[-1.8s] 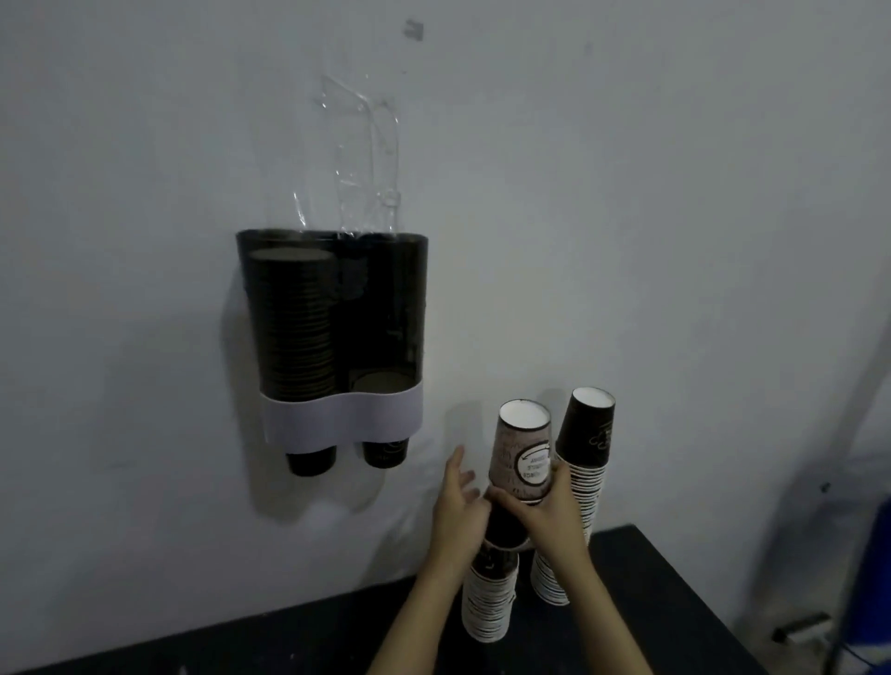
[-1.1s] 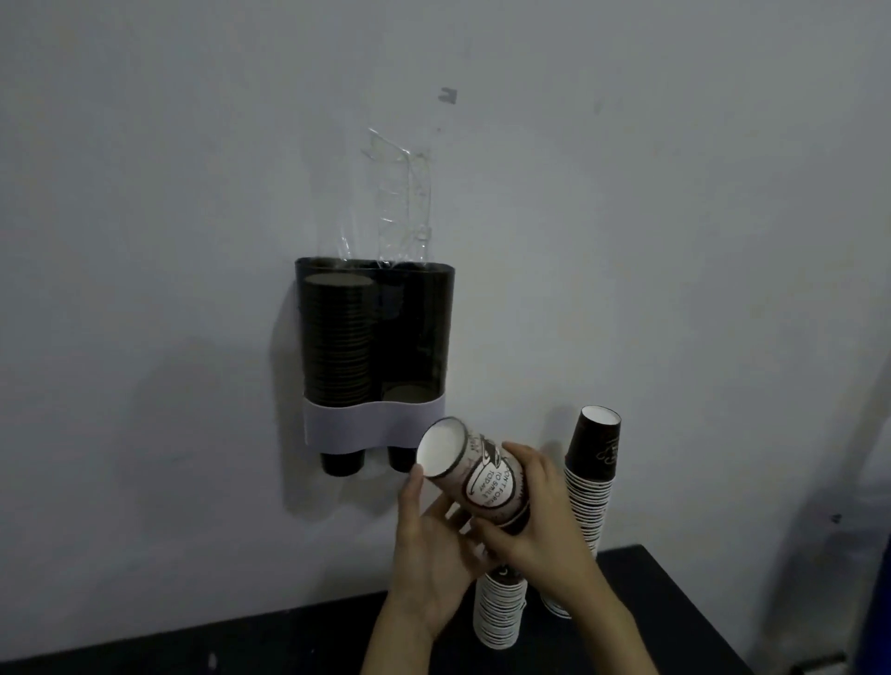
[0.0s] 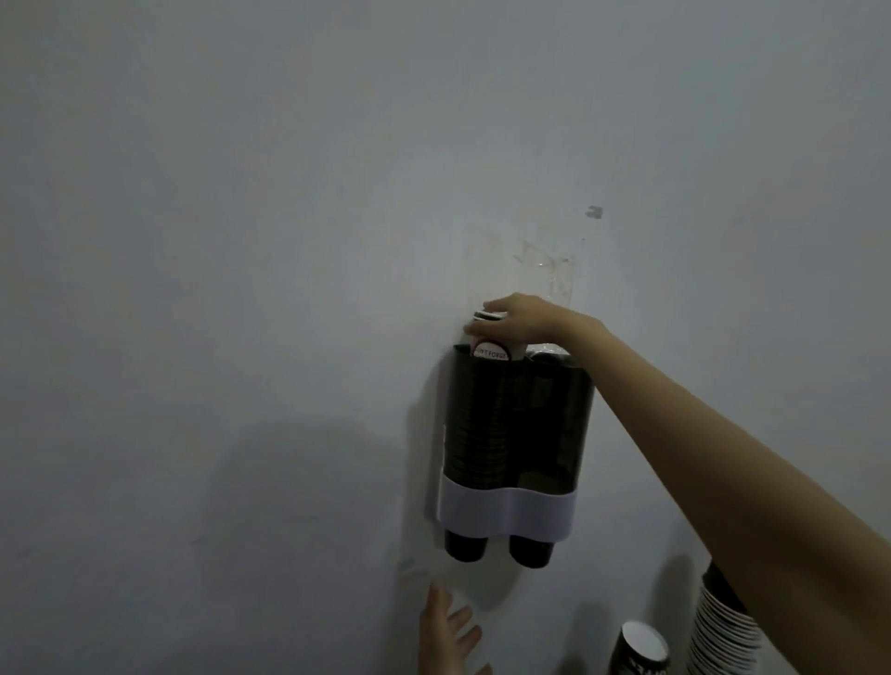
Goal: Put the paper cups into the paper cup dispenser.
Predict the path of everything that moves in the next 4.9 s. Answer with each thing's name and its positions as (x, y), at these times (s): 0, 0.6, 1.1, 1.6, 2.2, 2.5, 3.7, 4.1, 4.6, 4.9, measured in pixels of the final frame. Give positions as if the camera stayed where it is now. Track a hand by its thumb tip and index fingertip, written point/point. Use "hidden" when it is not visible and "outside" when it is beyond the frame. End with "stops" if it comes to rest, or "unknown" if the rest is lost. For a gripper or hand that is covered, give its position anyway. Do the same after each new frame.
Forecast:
pink patterned paper cups: (490, 342) (494, 362) hidden hidden hidden hidden hidden hidden hidden hidden
black and red coffee-print paper cups: (639, 651) (639, 651) (639, 651) (646, 666) (669, 605) (686, 561) hidden hidden hidden hidden
left hand: (434, 568)/(446, 577) (480, 587)/(496, 604) outside outside (624, 603)/(588, 552) (622, 556)/(623, 529) unknown
right hand: (463, 322)/(481, 319) (519, 280)/(497, 314) outside outside (652, 671)/(675, 612) (673, 593)/(689, 538) (514, 348)/(524, 364) (589, 358)/(582, 357) outside outside

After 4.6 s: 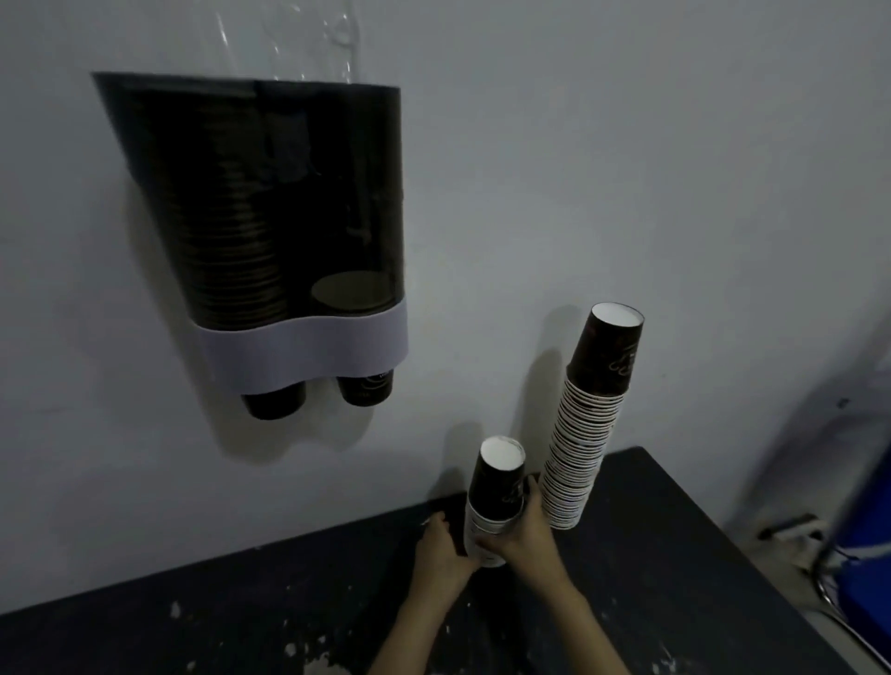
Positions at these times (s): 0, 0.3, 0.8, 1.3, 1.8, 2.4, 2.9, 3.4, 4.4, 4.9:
black paper cups with line drawing: (497, 480) (497, 478) (514, 453) (498, 433) outside hidden hidden hidden hidden hidden
black and red coffee-print paper cups: hidden hidden hidden (491, 498) (491, 498) (491, 498) (491, 498) (496, 490) (519, 437) (515, 320)
left hand: (494, 550)/(456, 510) (489, 531)/(479, 496) (513, 544)/(478, 496) (462, 428)/(441, 382) (365, 431)/(339, 399) (354, 449)/(337, 419) (401, 492)/(380, 462) (474, 571)/(437, 530) (448, 487)/(416, 458) unknown
right hand: (471, 542)/(508, 473) (464, 517)/(500, 479) (474, 489)/(509, 456) (501, 489)/(527, 408) outside (279, 73)/(330, 90) (474, 214)/(479, 200) (458, 543)/(525, 474) (481, 491)/(515, 441) (509, 307)/(574, 185)

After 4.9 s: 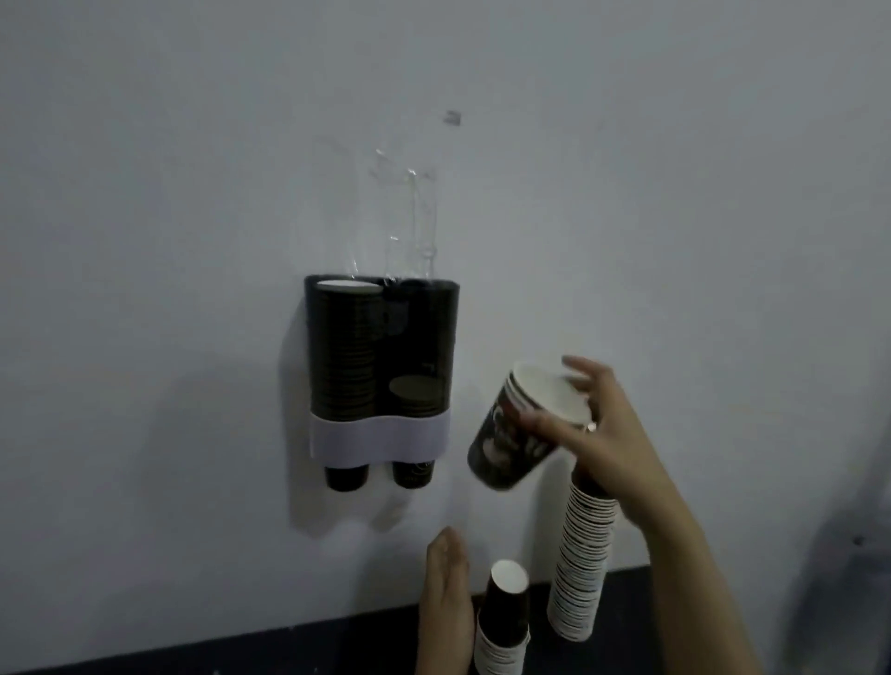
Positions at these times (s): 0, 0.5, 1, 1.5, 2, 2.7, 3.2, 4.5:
black and red coffee-print paper cups: (521, 426) (414, 263) hidden hidden hidden hidden hidden hidden
dark paper cups with line drawing: (505, 601) (505, 601) (505, 601) (505, 601) (502, 611) (536, 544) (501, 445) hidden
right hand: (518, 420)/(554, 358) (391, 246)/(423, 228) (385, 275)/(409, 305) (504, 566)/(521, 532) (472, 652)/(503, 614) (497, 587)/(525, 562) (517, 458)/(539, 420) (479, 278)/(478, 290)

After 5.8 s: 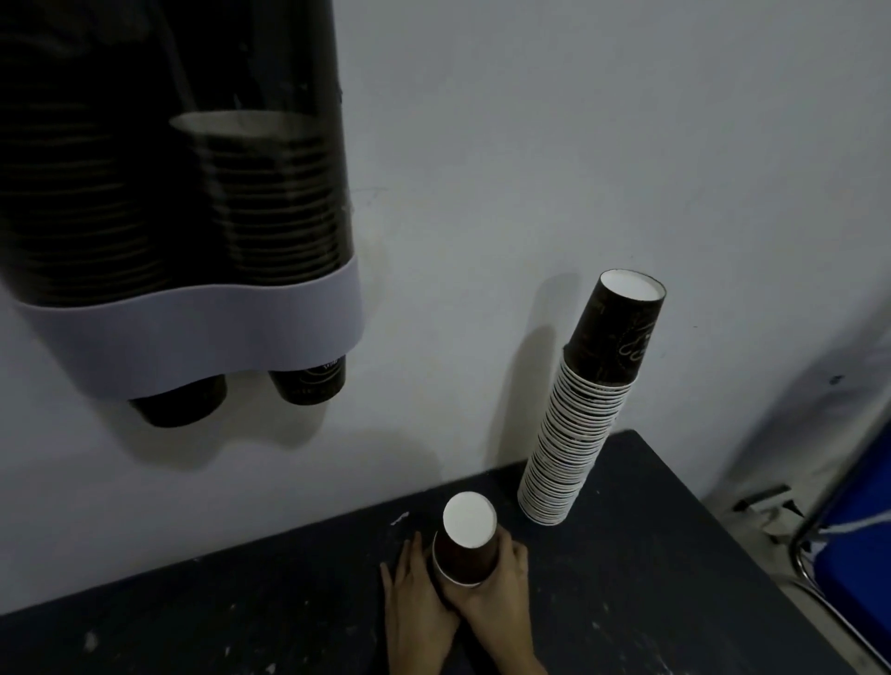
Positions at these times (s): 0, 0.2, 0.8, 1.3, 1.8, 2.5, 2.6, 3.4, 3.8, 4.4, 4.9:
dark brown paper cups: (466, 539) (475, 526) (475, 506) hidden hidden hidden hidden hidden hidden hidden hidden
black and red coffee-print paper cups: hidden hidden (466, 603) (466, 603) (466, 603) (466, 603) (466, 603) (473, 531) (514, 519) (506, 543) hidden
dark brown paper cups: hidden hidden hidden hidden hidden hidden hidden (426, 573) (435, 574) (436, 588) (436, 588)
left hand: (464, 574)/(418, 519) (464, 572)/(422, 517) (434, 465)/(426, 419) (247, 464)/(234, 432) (223, 463)/(223, 441) (437, 659)/(399, 596) (439, 663)/(403, 589) (412, 560)/(432, 549) (411, 591)/(422, 580) (368, 547)/(364, 538) (319, 472)/(344, 418)
right hand: (428, 575)/(478, 517) (430, 564)/(486, 503) (472, 563)/(510, 464) unknown

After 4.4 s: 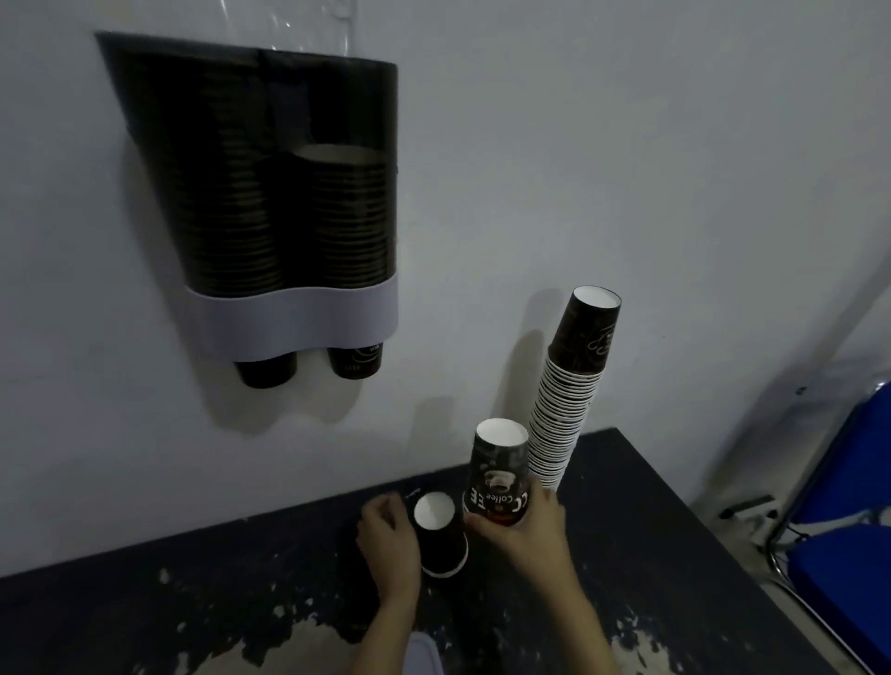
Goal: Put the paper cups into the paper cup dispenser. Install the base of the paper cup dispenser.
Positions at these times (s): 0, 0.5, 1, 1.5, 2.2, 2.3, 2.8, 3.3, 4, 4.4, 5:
black and red coffee-print paper cups: (498, 472) (480, 256) outside hidden hidden hidden hidden hidden hidden hidden hidden
dark brown paper cups: (440, 533) (440, 533) (440, 533) (440, 533) (450, 545) (466, 527) (491, 201) (324, 11) hidden hidden hidden
lavender plastic dispenser cover: (422, 655) hidden hidden hidden hidden hidden hidden hidden hidden outside (351, 530)
left hand: (391, 499)/(387, 496) (377, 407)/(389, 379) (350, 415)/(355, 428) (412, 491)/(400, 483) (458, 543)/(435, 497) (459, 524)/(439, 513) (383, 411)/(405, 422) (350, 425)/(355, 431) (331, 487)/(345, 495) outside (292, 631)/(289, 554)
right hand: (456, 522)/(500, 474) (501, 272)/(560, 206) outside (487, 263)/(493, 266) (488, 540)/(506, 544) (469, 538)/(512, 530) (492, 180)/(557, 151) outside (400, 140)/(392, 146) outside/(416, 666) (380, 591)/(391, 539)

